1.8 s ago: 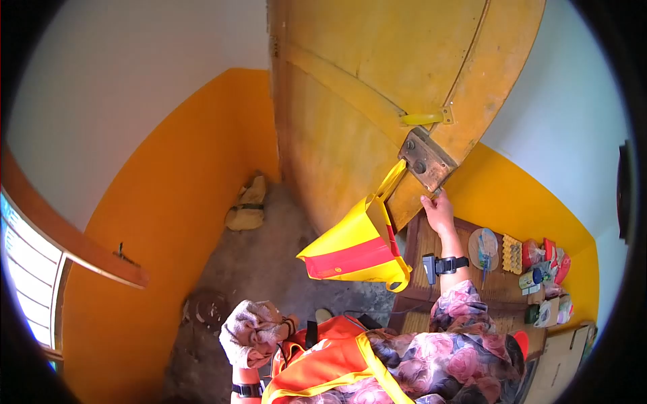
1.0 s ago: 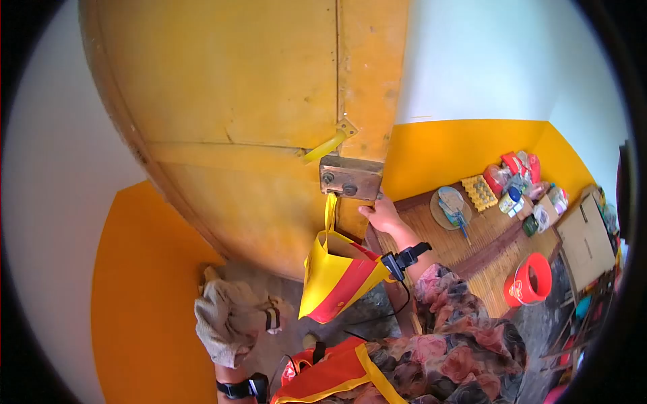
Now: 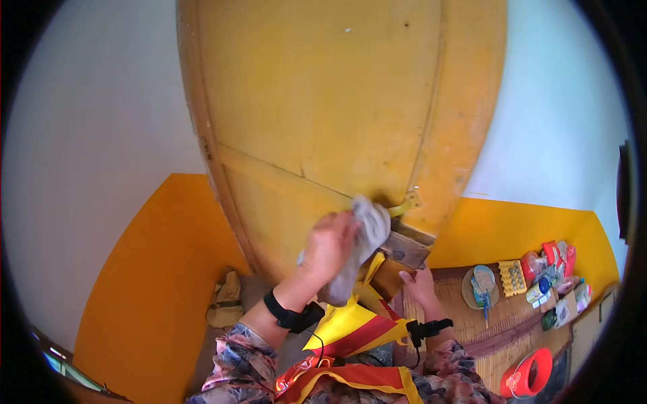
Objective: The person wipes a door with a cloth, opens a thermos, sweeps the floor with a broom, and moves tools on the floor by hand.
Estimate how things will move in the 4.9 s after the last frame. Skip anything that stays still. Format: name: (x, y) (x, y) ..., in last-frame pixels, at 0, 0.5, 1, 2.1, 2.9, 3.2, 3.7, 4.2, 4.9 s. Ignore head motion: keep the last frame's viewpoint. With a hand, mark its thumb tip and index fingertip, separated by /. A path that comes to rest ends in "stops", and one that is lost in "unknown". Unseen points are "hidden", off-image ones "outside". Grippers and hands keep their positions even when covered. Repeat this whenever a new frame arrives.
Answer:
grey cloth: (356, 242) (338, 210) (248, 360) (225, 390) (205, 356) (213, 353) (197, 325) (212, 357) (218, 361)
yellowish woven sack with tools: (224, 301) (224, 301) (224, 301) (224, 301) (224, 301) (224, 301) (207, 295) (189, 277) (207, 298)
left hand: (355, 227)/(349, 218) (333, 193)/(328, 183) (248, 334)/(243, 327) (224, 384)/(220, 387) (215, 352)/(213, 354) (223, 351)/(220, 353) (203, 322)/(198, 324) (223, 355)/(219, 357) (227, 357)/(223, 362)
right hand: (401, 275)/(415, 261) (407, 273)/(413, 270) (410, 265)/(417, 263) (274, 311)/(272, 307) (217, 280)/(218, 280) (222, 282)/(222, 280) (208, 280)/(211, 280) (199, 290)/(197, 285) (204, 274)/(206, 275)

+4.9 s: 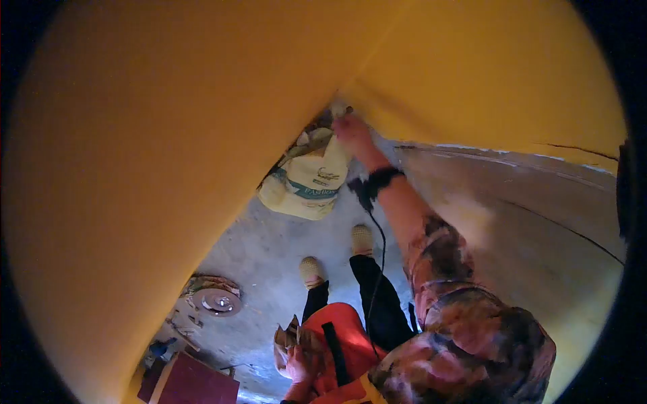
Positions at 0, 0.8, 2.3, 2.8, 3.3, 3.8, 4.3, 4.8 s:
grey cloth: (293, 343) (295, 361) (305, 369) (293, 356) (297, 358) (305, 363) stops
yellowish woven sack with tools: (306, 174) (295, 243) (337, 198) (332, 184) (324, 212) (336, 201) (346, 126) (351, 125)
left hand: (318, 351)/(303, 347) (298, 358)/(290, 352) (307, 371)/(302, 370) (318, 363)/(311, 360) (319, 362)/(314, 360) (318, 368)/(313, 364) (317, 371)/(311, 369) (301, 366)/(294, 360)
right hand: (333, 123)/(335, 125) (345, 304)/(348, 299) (405, 219)/(411, 219) (355, 178)/(363, 167) (346, 268)/(349, 263) (353, 245)/(351, 238) (378, 186)/(374, 179) (402, 258)/(411, 226)

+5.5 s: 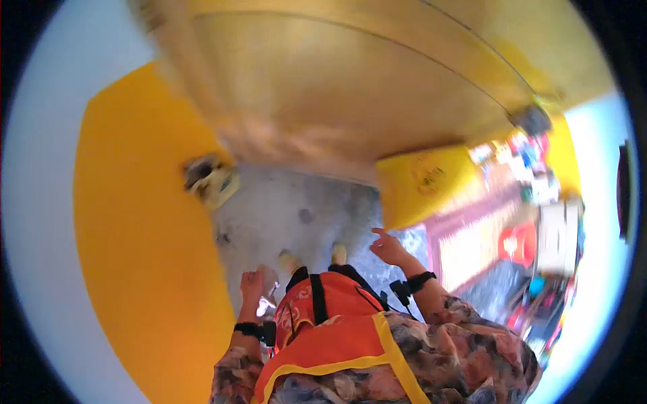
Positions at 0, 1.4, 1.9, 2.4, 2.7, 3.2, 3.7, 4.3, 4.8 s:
grey cloth: (266, 288) (499, 297) (495, 293) (504, 301) hidden hidden hidden hidden hidden
left hand: (259, 273)/(254, 273) (498, 283)/(501, 279) (481, 295)/(480, 293) (488, 322)/(486, 321) (500, 323)/(499, 322) (512, 351)/(509, 348) (513, 345)/(511, 344) (536, 351)/(535, 350) (541, 342)/(540, 340)
right hand: (371, 248)/(372, 233) (484, 344)/(482, 341) (445, 394)/(441, 393) (454, 393)/(451, 392) (464, 392)/(461, 392) (474, 390)/(472, 390) (506, 379)/(504, 379) (506, 384)/(504, 384) (509, 383)/(508, 383)

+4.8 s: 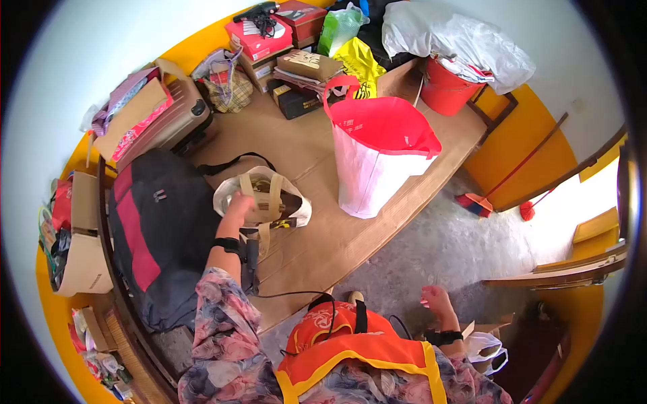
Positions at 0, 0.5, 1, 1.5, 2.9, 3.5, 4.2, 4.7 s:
cream thermos with handle and strap: (263, 202) (263, 202) (258, 203) (243, 167) (488, 306) (495, 298) (492, 300) (490, 291)
steel thermos cup lid: (232, 213) (230, 206) (229, 198) (177, 148) (521, 295) (533, 292) (519, 290) (519, 252)
left hand: (249, 203)/(248, 191) (260, 196)/(262, 189) (260, 208)/(262, 204) (227, 161)/(225, 152) (492, 310)/(504, 278) (501, 291)/(527, 257) (486, 288)/(506, 253) (492, 256)/(491, 219)
right hand: (424, 293)/(422, 289) (411, 285)/(410, 282) (409, 283)/(407, 279) (404, 271)/(402, 271) (488, 315)/(488, 320) (484, 312)/(485, 314) (487, 313)/(486, 313) (495, 313)/(495, 316)

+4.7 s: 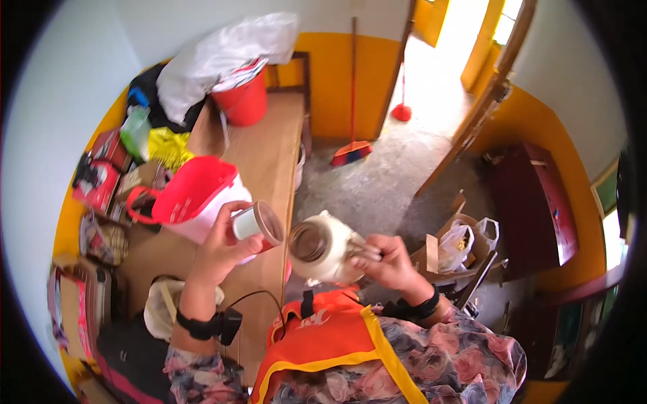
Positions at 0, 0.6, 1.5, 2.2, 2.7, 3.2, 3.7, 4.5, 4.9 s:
cream thermos with handle and strap: (326, 249) (320, 252) (325, 253) (334, 254) (375, 243) (406, 222) (400, 228) (375, 237) (366, 240)
steel thermos cup lid: (257, 224) (276, 258) (287, 261) (288, 264) (273, 294) (264, 387) (227, 393) outside hidden
left hand: (260, 240)/(249, 208) (286, 283)/(274, 236) (297, 286)/(287, 240) (299, 291)/(290, 240) (273, 338)/(281, 255) outside/(289, 365) outside/(236, 394) unknown
right hand: (350, 262)/(360, 261) (343, 260)/(359, 248) (342, 263)/(358, 249) (356, 262)/(374, 249) (413, 247)/(434, 244) (443, 231)/(444, 210) (437, 234)/(439, 210) (411, 241)/(425, 240) (398, 249)/(412, 248)

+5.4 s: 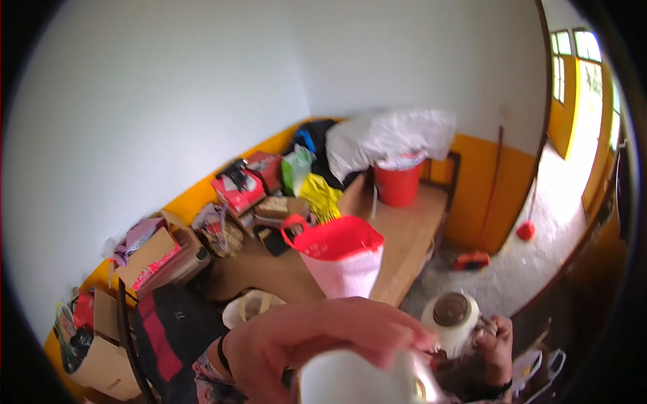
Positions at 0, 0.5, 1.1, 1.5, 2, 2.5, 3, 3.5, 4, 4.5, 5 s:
cream thermos with handle and strap: (452, 323) (421, 322) (411, 308) (399, 328) (329, 339) (239, 291) (260, 311) (260, 312) (259, 314) (256, 317) (255, 309)
steel thermos cup lid: (364, 380) (394, 301) (399, 288) (379, 319) (310, 334) (214, 276) (247, 304) (247, 312) (246, 313) (243, 318) (241, 309)
left hand: outside/(421, 336) (401, 315)/(390, 277) (405, 298)/(413, 264) (380, 332)/(388, 305) (320, 343)/(310, 321) (227, 279)/(214, 269) (258, 303)/(246, 300) (249, 302)/(244, 305) (247, 305)/(245, 307) (240, 308)/(236, 313) (244, 306)/(241, 301)
right hand: (478, 334)/(490, 338) (438, 332)/(447, 333) (430, 315)/(434, 317) (415, 337)/(436, 334) (352, 345)/(350, 335) (358, 320)/(356, 313) (372, 318)/(373, 314) (369, 319)/(368, 316) (360, 317)/(361, 315) (353, 313)/(354, 312) (370, 313)/(371, 312)

